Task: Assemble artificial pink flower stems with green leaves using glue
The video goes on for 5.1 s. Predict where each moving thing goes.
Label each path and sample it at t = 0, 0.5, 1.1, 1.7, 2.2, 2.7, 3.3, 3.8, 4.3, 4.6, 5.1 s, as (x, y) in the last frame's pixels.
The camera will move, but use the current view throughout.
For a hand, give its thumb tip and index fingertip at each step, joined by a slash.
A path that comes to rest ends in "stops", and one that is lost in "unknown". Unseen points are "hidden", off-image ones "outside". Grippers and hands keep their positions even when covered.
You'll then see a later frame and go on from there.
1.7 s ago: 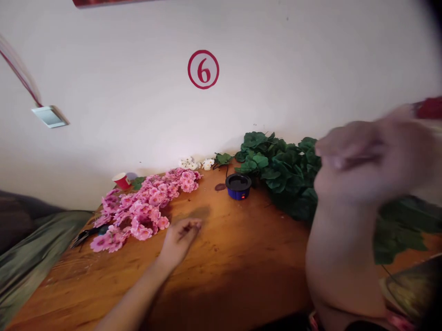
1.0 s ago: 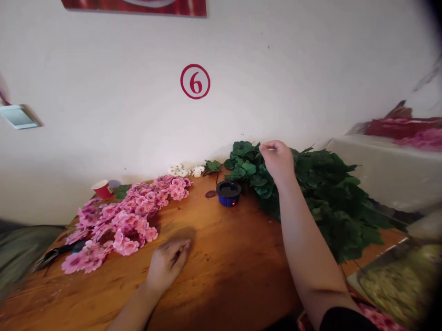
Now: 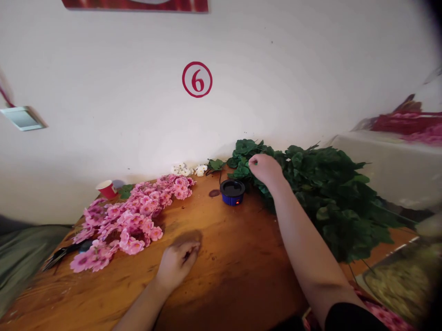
green artificial leaf sprig: (244, 167) (244, 167) (248, 166) (246, 155) (199, 152) (157, 230) (156, 227) (153, 229) (156, 229) (156, 229) (166, 231)
left hand: (196, 249)/(200, 248) (196, 250)/(201, 250) (196, 249)/(201, 251) (197, 250)/(201, 253) (194, 248)/(198, 247) (171, 232)/(181, 238) (168, 228)/(175, 234) (166, 230)/(172, 236) (168, 230)/(175, 238) (170, 230)/(176, 240) (181, 234)/(183, 239)
right hand: (253, 165)/(250, 166) (254, 182)/(250, 177) (256, 179)/(253, 175) (252, 160)/(253, 159) (217, 172)/(221, 166) (180, 238)/(183, 243) (210, 214)/(209, 211) stops

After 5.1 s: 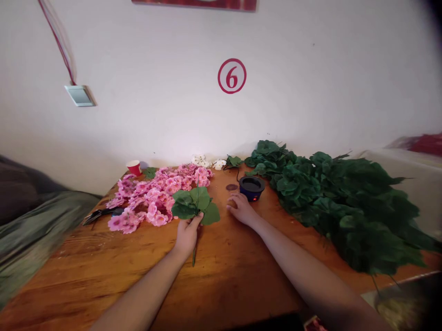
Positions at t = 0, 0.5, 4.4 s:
green artificial leaf sprig: (195, 206) (200, 208) (199, 225)
left hand: (204, 214)/(204, 219) (207, 217)/(209, 219) (212, 244)/(215, 234)
right hand: (228, 207)/(228, 202) (229, 207)/(229, 203) (217, 227)/(219, 230)

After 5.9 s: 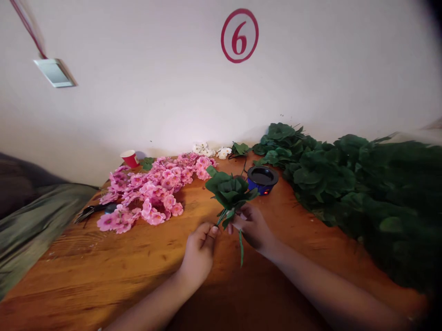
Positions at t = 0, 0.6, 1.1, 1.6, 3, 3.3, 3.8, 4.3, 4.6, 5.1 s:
green artificial leaf sprig: (230, 195) (233, 197) (228, 191) (227, 194) (235, 197) (235, 200) (230, 199) (238, 204) (241, 207) (241, 210)
left hand: (217, 227)/(221, 237) (214, 230)/(219, 242) (214, 224)/(217, 234) (220, 225)/(219, 238) (216, 227)/(218, 234) (214, 226)/(217, 232) (214, 227)/(217, 236) (214, 228)/(217, 237) (212, 228)/(216, 238) (212, 236)/(218, 240)
right hand: (224, 216)/(229, 223) (225, 225)/(229, 230) (228, 210)/(233, 214) (233, 204)/(235, 211) (237, 211)/(240, 216) (236, 209)/(240, 214) (229, 213)/(233, 215) (235, 212)/(235, 220) (236, 211)/(232, 223) (234, 220)/(234, 226)

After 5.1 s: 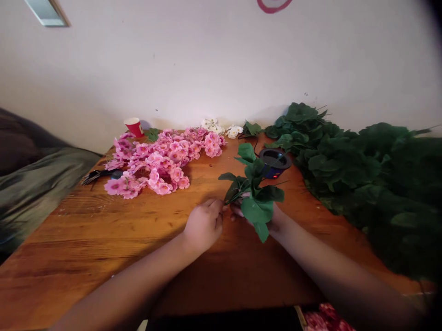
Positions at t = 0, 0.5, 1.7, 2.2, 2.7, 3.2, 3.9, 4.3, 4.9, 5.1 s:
green artificial leaf sprig: (251, 188) (251, 190) (246, 182) (246, 181) (244, 184) (246, 184) (232, 169) (228, 175) (232, 177) (234, 179)
left hand: (218, 210)/(224, 214) (215, 213)/(222, 216) (220, 203)/(223, 212) (218, 205)/(222, 213) (216, 210)/(222, 215) (215, 210)/(222, 214) (221, 195)/(219, 208) (223, 193)/(227, 207) (227, 198)/(231, 208) (232, 201)/(233, 210)

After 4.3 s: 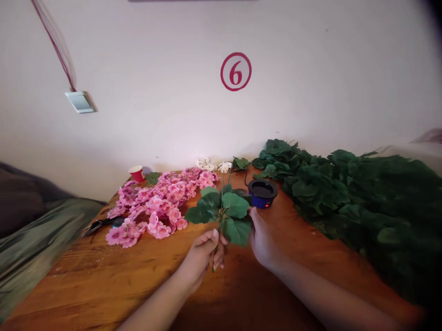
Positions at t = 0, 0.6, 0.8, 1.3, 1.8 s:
green artificial leaf sprig: (221, 211) (225, 213) (227, 215) (233, 222) (234, 222)
left hand: (218, 230)/(224, 244) (222, 235)/(228, 245) (227, 238)/(230, 247) (222, 251)/(222, 250) (224, 244)/(224, 253)
right hand: (251, 208)/(239, 212) (238, 214)/(231, 217) (231, 221)/(236, 228) (233, 227)/(235, 229) (233, 230)/(234, 233)

